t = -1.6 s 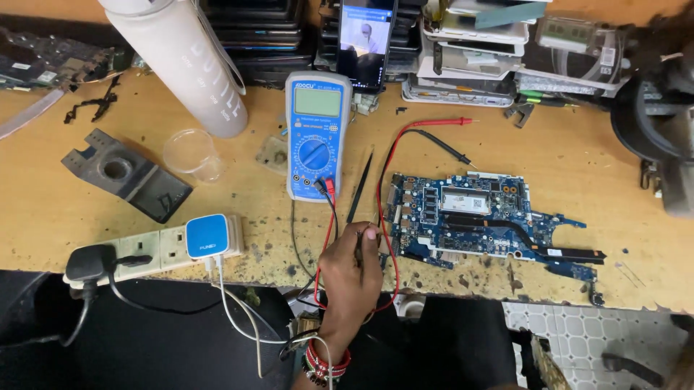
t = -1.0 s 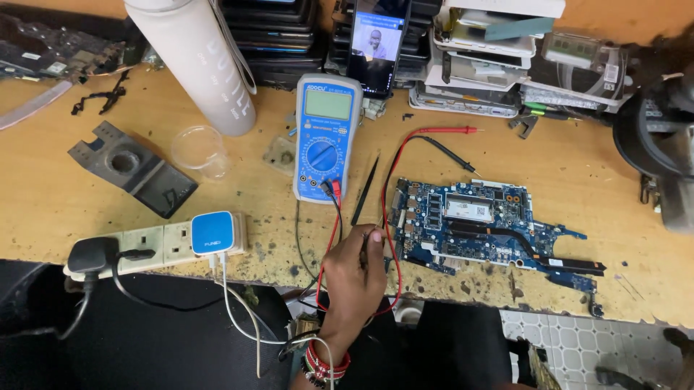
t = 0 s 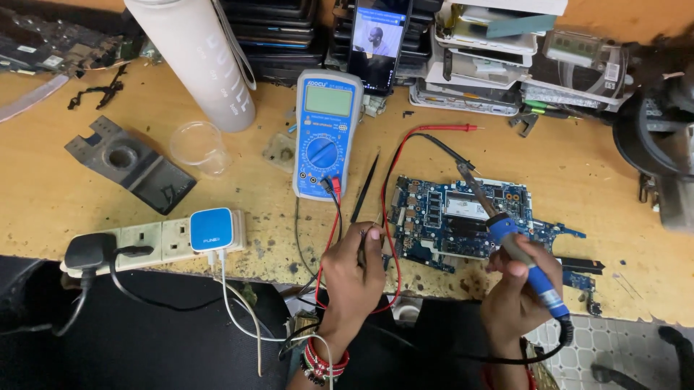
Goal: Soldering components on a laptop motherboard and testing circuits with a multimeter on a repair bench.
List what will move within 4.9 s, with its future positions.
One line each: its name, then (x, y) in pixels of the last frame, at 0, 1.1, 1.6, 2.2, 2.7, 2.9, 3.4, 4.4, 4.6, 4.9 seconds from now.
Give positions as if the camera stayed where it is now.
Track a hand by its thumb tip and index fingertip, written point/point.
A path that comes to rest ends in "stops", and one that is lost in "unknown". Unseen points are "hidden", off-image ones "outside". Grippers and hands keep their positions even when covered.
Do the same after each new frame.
blue and grey soldering iron: (507, 235) (502, 254) (499, 254) stops
right hand: (516, 267)/(520, 246) (538, 261)/(520, 256) (534, 263)/(517, 256) (534, 264)/(517, 256) (533, 264)/(515, 256) stops

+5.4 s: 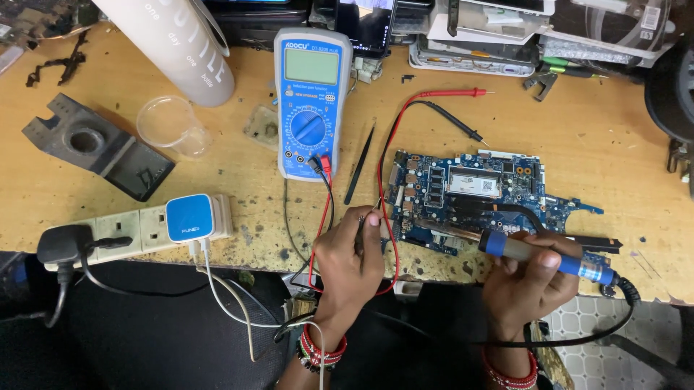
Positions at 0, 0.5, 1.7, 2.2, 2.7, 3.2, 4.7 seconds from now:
blue and grey soldering iron: (511, 248) (505, 246) (517, 235) (510, 241) (490, 249) (504, 249) (521, 234)
right hand: (551, 255)/(528, 250) (545, 257)/(524, 251) (537, 267)/(537, 241) (512, 256)/(522, 242) (496, 261)/(493, 245) (514, 262)/(519, 247) (522, 246)/(548, 243)

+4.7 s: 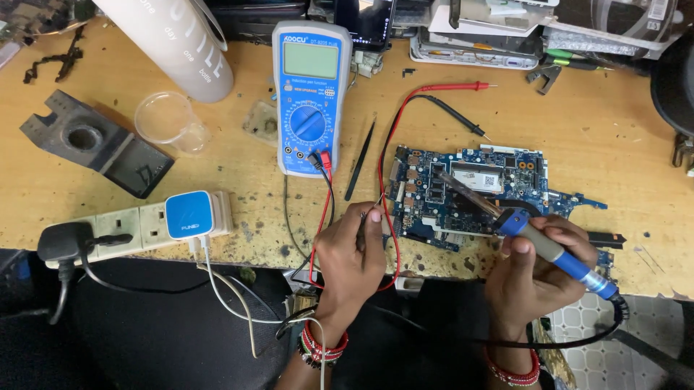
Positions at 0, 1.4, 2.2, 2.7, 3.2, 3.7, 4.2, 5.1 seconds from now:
blue and grey soldering iron: (524, 230) (506, 238) stops
right hand: (525, 241)/(551, 238) (510, 249)/(535, 242) stops

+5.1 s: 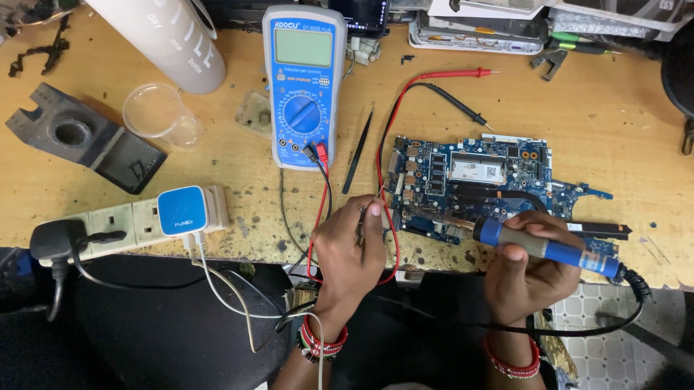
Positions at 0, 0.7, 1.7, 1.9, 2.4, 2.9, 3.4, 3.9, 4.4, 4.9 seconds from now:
blue and grey soldering iron: (507, 236) (509, 237) (512, 238) (511, 238) (507, 238) (506, 237) (507, 237) (524, 234) (524, 233) (522, 240)
small bundle of solder wire: (361, 222) (361, 222) (361, 222) (361, 223) (362, 222) (361, 221) (362, 221) (363, 221) (367, 216) (378, 229)
left hand: (374, 208)/(382, 203) (374, 208)/(382, 204) (374, 206)/(381, 203) (374, 207)/(383, 202) (374, 207)/(382, 202) (373, 207)/(382, 202) (373, 206)/(382, 201) (374, 206)/(384, 198) (380, 205)/(382, 201) (389, 216)/(398, 213)
right hand: (517, 248)/(536, 235) (521, 251)/(540, 235) (523, 251)/(540, 237) (523, 251)/(540, 238) (520, 251)/(536, 237) (517, 250)/(535, 236) (520, 251)/(538, 237) (535, 255)/(559, 241) (538, 252)/(557, 237) (539, 254)/(551, 240)

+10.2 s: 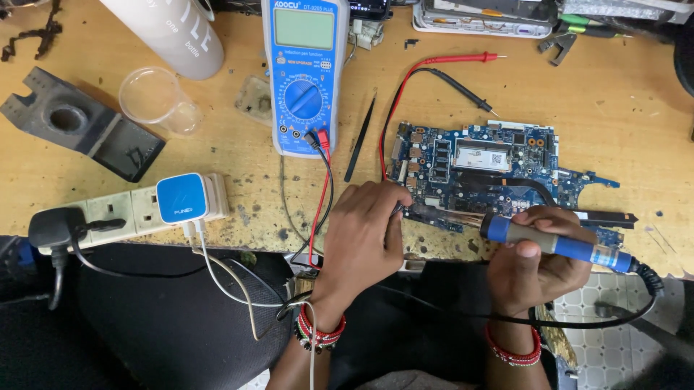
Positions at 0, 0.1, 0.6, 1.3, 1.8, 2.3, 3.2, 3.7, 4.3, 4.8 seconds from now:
small bundle of solder wire: (390, 220) (390, 220) (390, 221) (389, 222) (379, 211) stops
left hand: (392, 215)/(408, 204) (392, 216)/(408, 205) (392, 215)/(408, 204) (393, 212)/(407, 204) (386, 205)/(394, 195) stops

